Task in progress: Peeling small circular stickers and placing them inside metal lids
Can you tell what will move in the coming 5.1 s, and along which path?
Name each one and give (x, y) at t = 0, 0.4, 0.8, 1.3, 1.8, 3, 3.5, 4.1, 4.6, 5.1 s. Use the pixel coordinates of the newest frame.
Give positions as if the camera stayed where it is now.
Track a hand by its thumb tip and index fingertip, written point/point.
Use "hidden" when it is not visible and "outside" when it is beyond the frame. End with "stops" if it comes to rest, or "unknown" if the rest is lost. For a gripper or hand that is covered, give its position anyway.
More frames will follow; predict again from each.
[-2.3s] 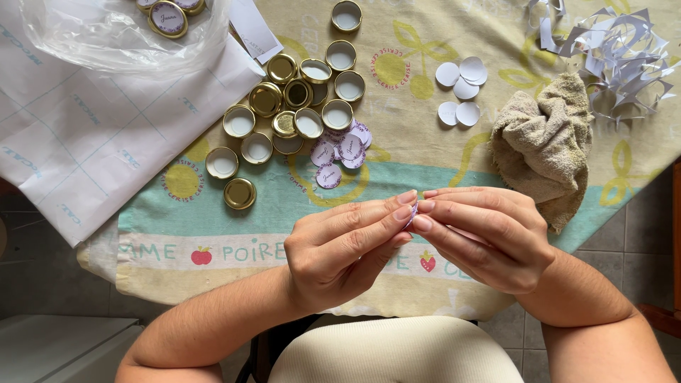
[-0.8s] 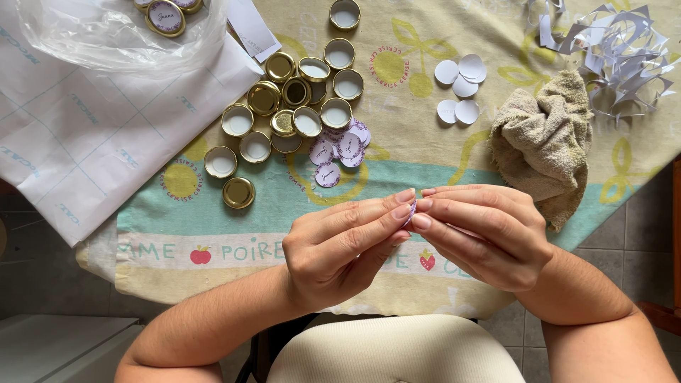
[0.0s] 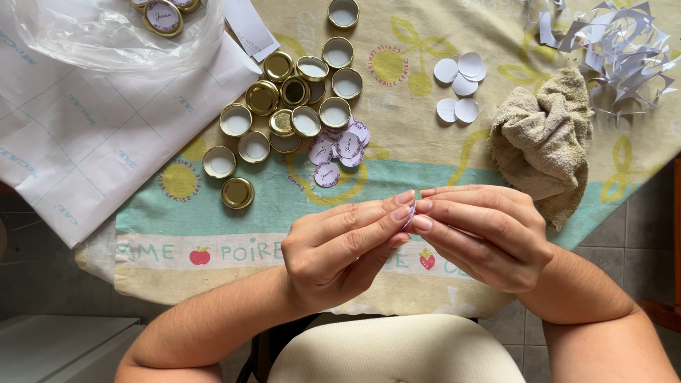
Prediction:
purple-bordered round sticker: (410, 214) (409, 214) (411, 214) (412, 212) (411, 210) (412, 202) (406, 204) (401, 190) (411, 190) (405, 180)
left hand: (398, 239)/(405, 220) (398, 237)/(404, 214) (399, 236)/(405, 213) (399, 236)/(405, 215) (396, 234)/(405, 213) (396, 231)/(406, 207) (393, 223)/(397, 204) (387, 212)/(403, 199) (388, 217)/(407, 199) (400, 201)/(402, 193)
right hand: (428, 238)/(418, 221) (430, 236)/(416, 220) (430, 238)/(418, 220) (432, 234)/(416, 219) (420, 229)/(418, 216) (422, 225)/(420, 213) (408, 216)/(415, 208) (416, 203)/(410, 200) (417, 198)/(414, 204) (407, 189)/(411, 193)

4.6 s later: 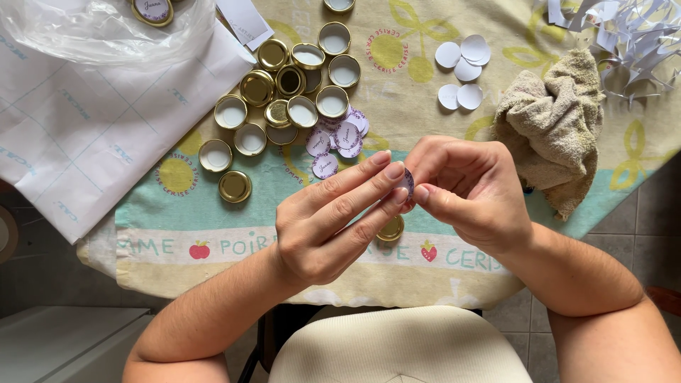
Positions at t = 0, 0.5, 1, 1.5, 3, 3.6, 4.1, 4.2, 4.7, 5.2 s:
purple-bordered round sticker: (406, 183) (401, 172) (398, 166) (395, 166) (397, 163) (389, 226) (389, 228) (389, 228) (389, 228) (388, 234)
left hand: (382, 212)/(402, 192) (395, 194)/(397, 187) (395, 192)/(391, 183) (389, 183)/(387, 182) (358, 188)/(351, 192) (383, 246)/(371, 212) (385, 245)/(382, 230) (385, 244)/(382, 236) (385, 244)/(382, 240) (394, 248)/(374, 201)
right hand: (413, 192)/(411, 197) (404, 181)/(407, 186) (402, 174)/(403, 182) (399, 174)/(399, 183) (414, 166)/(417, 169) (402, 229)/(404, 227) (401, 229)/(404, 228) (401, 229)/(404, 226) (401, 230)/(404, 227) (429, 240)/(409, 232)

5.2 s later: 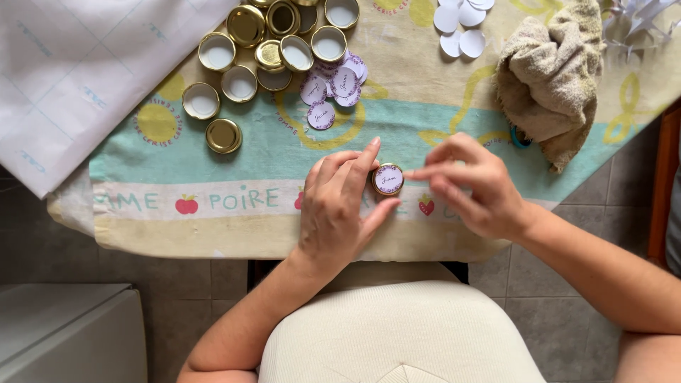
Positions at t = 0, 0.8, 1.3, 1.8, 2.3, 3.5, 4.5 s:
left hand: (394, 195)/(376, 143) (390, 196)/(369, 143) (389, 194)/(369, 143) (391, 198)/(367, 144) (393, 199)/(367, 143) (393, 198)/(361, 137) (394, 195)/(365, 155)
right hand: (431, 182)/(410, 176) (415, 206)/(383, 184) (402, 202)/(374, 182) (414, 201)/(383, 182) (425, 195)/(392, 178) (418, 205)/(390, 185) (393, 190)/(388, 161)

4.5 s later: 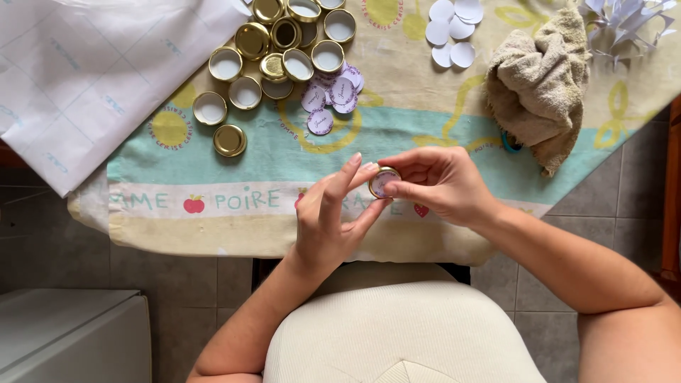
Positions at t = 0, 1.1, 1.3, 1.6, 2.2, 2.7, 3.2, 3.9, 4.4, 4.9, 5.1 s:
purple-bordered round sticker: (385, 183) (383, 190) (382, 190) (375, 186) outside outside stops
gold metal lid: (385, 183) (382, 189) (382, 190) (374, 186) outside outside stops
gold metal lid: (245, 93) (245, 93) (245, 93) (245, 93) (245, 93) (244, 93) (305, 123) (490, 110) (488, 116) (500, 103) (476, 123)
beige cloth rag: (539, 86) (539, 86) (539, 86) (539, 86) (539, 86) (539, 86) (539, 86) (553, 67) (547, 67) (547, 79) (553, 82)
left hand: (388, 195)/(358, 155) (386, 196)/(358, 169) (386, 199)/(352, 168) (372, 194)/(345, 157) outside (250, 120)/(239, 93) (289, 118)/(294, 110) (491, 95)/(493, 91) (493, 108)/(497, 106) (496, 96)/(502, 90) (486, 101)/(499, 109)
right hand: (389, 191)/(384, 164) (382, 177)/(368, 178) (384, 189)/(370, 178) (383, 208)/(364, 158) (406, 163)/(393, 153) (399, 170)/(388, 163) (518, 100)/(518, 90) (516, 126)/(524, 117) (495, 138)/(508, 95) (500, 155)/(517, 123) (499, 155)/(507, 110)

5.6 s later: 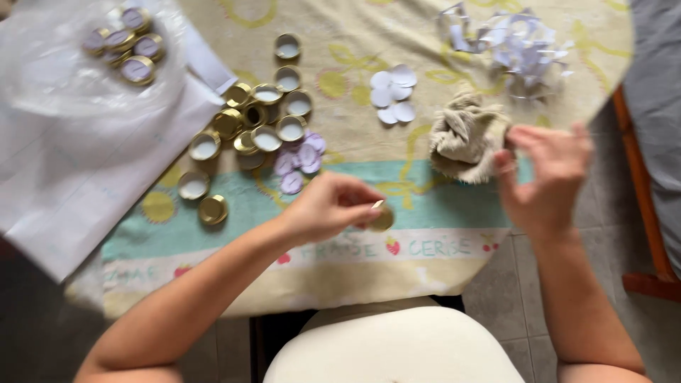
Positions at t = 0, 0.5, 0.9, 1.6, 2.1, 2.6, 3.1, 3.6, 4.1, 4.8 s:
gold metal lid: (380, 216) (341, 241) stops
left hand: (380, 213)/(386, 202) (296, 161)/(291, 165) (282, 136)/(280, 132) (308, 167)/(316, 144) (318, 186)/(320, 165) stops
right hand: (494, 157)/(503, 137) (304, 170)/(306, 150) (303, 163)/(310, 152) (320, 156)/(316, 159) (334, 168)/(326, 179) stops

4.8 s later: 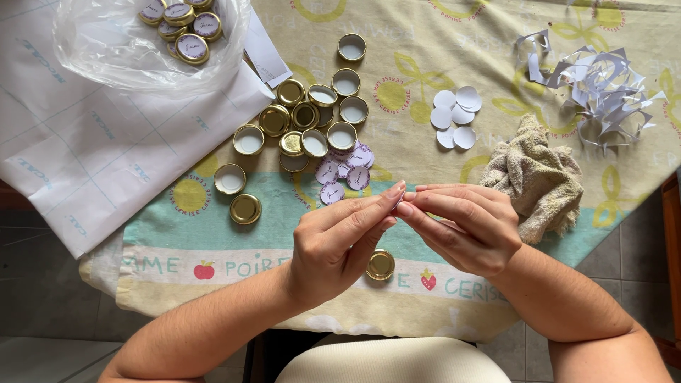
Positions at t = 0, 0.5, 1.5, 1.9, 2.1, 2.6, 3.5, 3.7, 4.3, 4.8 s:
left hand: (392, 218)/(404, 195) (392, 217)/(404, 194) (392, 216)/(404, 199) (390, 217)/(403, 198) (391, 211)/(401, 194) (387, 208)/(399, 198) (377, 217)/(397, 199) (377, 217)/(397, 199) (379, 217)/(397, 198) (402, 217)/(402, 198)

